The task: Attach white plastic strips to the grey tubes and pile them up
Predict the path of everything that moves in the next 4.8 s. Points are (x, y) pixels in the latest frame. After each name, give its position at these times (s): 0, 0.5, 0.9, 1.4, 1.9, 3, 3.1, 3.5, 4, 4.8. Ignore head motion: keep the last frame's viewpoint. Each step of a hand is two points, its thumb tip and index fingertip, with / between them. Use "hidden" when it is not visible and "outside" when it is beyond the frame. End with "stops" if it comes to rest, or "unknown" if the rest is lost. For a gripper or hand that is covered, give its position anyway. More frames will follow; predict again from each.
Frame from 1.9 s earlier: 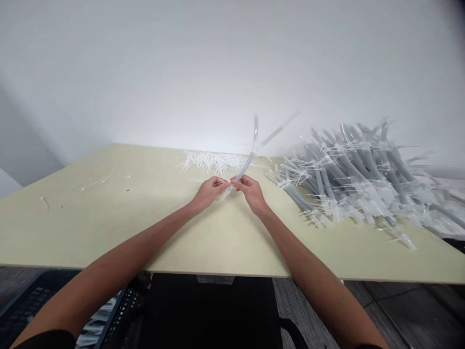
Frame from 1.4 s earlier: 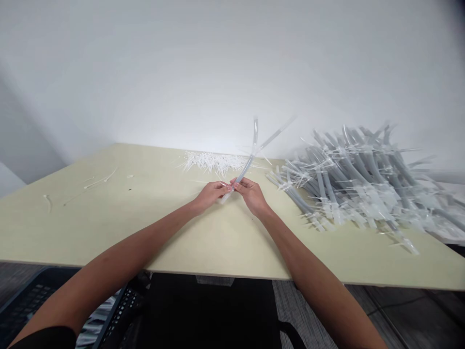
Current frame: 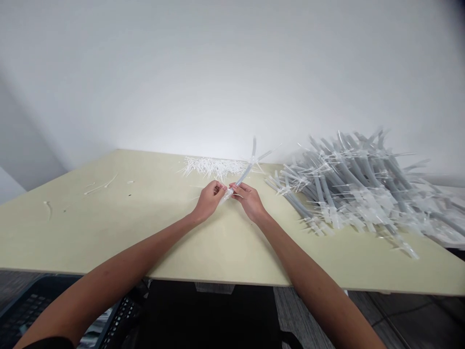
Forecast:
grey Y-shaped tube: (249, 168) (248, 171) (249, 172) (254, 170) (258, 175) (259, 177) (259, 176) (257, 167) (253, 168) (248, 166)
left hand: (226, 187)/(224, 191) (232, 198)/(236, 186) (239, 213)/(246, 186) (231, 191)/(232, 182) (230, 191)/(229, 190) (229, 191)/(229, 194) (230, 191)/(229, 194) (228, 188)/(228, 193) stops
right hand: (236, 187)/(232, 186) (243, 182)/(236, 181) (247, 179)/(242, 178) (242, 181)/(237, 180) (238, 184)/(236, 184) (236, 188)/(235, 186) (236, 187)/(235, 187) (236, 185)/(235, 187) (229, 193)/(233, 188) (234, 189)/(233, 181)

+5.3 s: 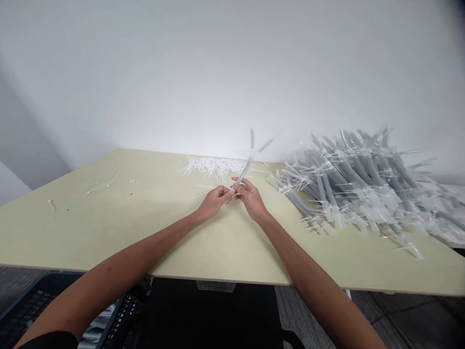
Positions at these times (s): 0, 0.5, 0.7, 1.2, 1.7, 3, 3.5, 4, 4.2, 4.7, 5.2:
grey Y-shaped tube: (248, 165) (251, 170) (252, 174) (255, 178) (254, 178) (252, 171) (249, 161) (244, 162) stops
white plastic zip tie: hidden hidden hidden hidden hidden (211, 190) (212, 190) (213, 190) (222, 187) (229, 194) (229, 195)
left hand: (234, 192)/(230, 197) (231, 190)/(227, 194) (230, 190)/(227, 193) (231, 190)/(229, 192) (238, 202)/(242, 191) (206, 188)/(208, 189) (208, 193)/(209, 195) (214, 181)/(214, 181) (214, 181)/(212, 185) (226, 193)/(223, 198) (225, 193)/(222, 198)
right hand: (237, 185)/(233, 179) (250, 176)/(243, 176) (259, 174)/(254, 174) (261, 175)/(260, 174) (258, 176)/(258, 176) (244, 181)/(243, 175) (240, 184)/(240, 180) (235, 190)/(237, 190) stops

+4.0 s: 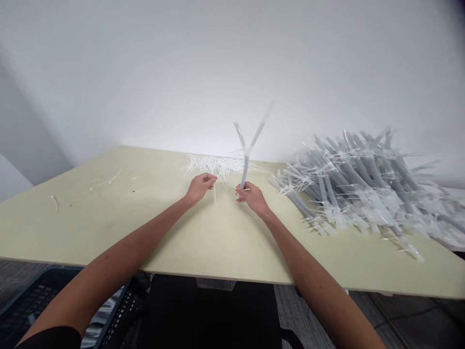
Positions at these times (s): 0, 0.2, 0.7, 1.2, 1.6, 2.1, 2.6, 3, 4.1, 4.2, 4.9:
white plastic zip tie: (214, 189) (224, 186) (230, 193) (231, 194) (233, 197) (233, 198) stops
left hand: (216, 180)/(216, 180) (216, 180)/(213, 184) (228, 192)/(225, 197) (227, 192)/(224, 197) (236, 203)/(230, 198) (232, 199)/(230, 200) (230, 194)/(228, 197) stops
right hand: (237, 189)/(238, 189) (237, 190)/(236, 189) (236, 191)/(235, 190) (236, 191)/(237, 192) (237, 191)/(239, 193) (235, 191)/(237, 193) (235, 190)/(237, 193) (234, 191)/(234, 191) (232, 198)/(236, 192) stops

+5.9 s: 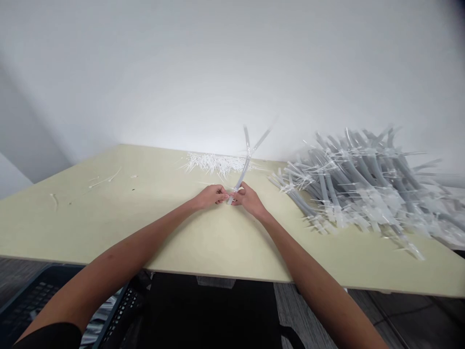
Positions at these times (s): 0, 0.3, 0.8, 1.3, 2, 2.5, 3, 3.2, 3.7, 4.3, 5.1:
grey Y-shaped tube: (246, 164) (243, 165) (244, 164) (244, 163) (244, 164) (244, 163) (245, 163) (245, 164) (244, 163) (255, 161) (260, 161)
left hand: (228, 196)/(226, 198) (228, 197)/(225, 199) (228, 194)/(226, 197) (229, 195)/(227, 196) (228, 198)/(227, 199) (228, 197)/(227, 199) (226, 196)/(225, 197) (225, 194)/(223, 195) (226, 191)/(223, 193) (232, 189)/(231, 196) (228, 184)/(225, 188)
right hand: (230, 194)/(234, 191) (231, 192)/(236, 191) (233, 189)/(235, 190) (234, 190)/(235, 190) (233, 189)/(235, 191) (230, 199)/(235, 190) (231, 200)/(236, 190) (232, 199)/(237, 191) (235, 189)/(236, 189) (236, 188)/(236, 183) (236, 183)/(237, 181)

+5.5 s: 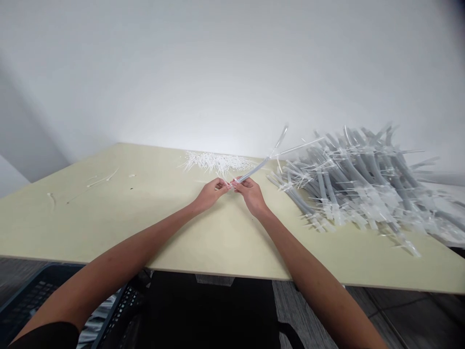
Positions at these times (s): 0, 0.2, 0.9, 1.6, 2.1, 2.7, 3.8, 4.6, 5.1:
grey Y-shaped tube: (262, 165) (261, 165) (264, 167) (265, 171) (263, 169) (252, 167) (262, 171) (257, 169) (259, 167)
white plastic zip tie: (229, 185) (228, 186) (227, 186) (225, 184) (225, 186) (225, 190) (229, 180) (231, 170) (286, 173)
left hand: (230, 186)/(228, 188) (230, 185)/(228, 188) (228, 183)/(229, 190) (224, 179)/(221, 183) (224, 177)/(224, 177) (225, 182)/(223, 187) (220, 174)/(227, 177) (225, 168)/(224, 178) (330, 229)/(289, 196)
right hand: (236, 184)/(235, 180) (236, 184)/(235, 180) (236, 184)/(236, 180) (234, 184)/(235, 179) (233, 186)/(232, 181) (229, 187)/(226, 187) (244, 177)/(240, 175) (255, 167)/(251, 168) unknown

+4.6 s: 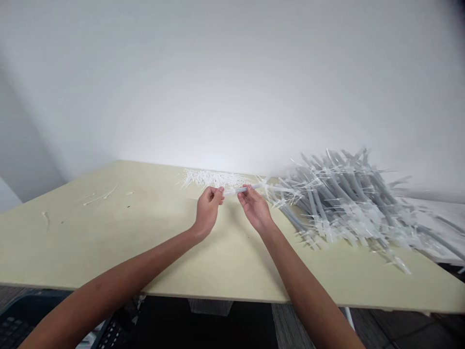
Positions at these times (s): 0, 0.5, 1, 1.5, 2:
grey Y-shaped tube: (251, 188) (249, 193) (248, 196) (292, 186) (287, 210)
white plastic zip tie: (227, 189) (270, 198) (267, 208) (296, 226) hidden
left hand: (222, 188)/(221, 197) (304, 246)/(274, 217) (293, 266)/(268, 230) (200, 215)/(201, 217) (188, 204)/(187, 208)

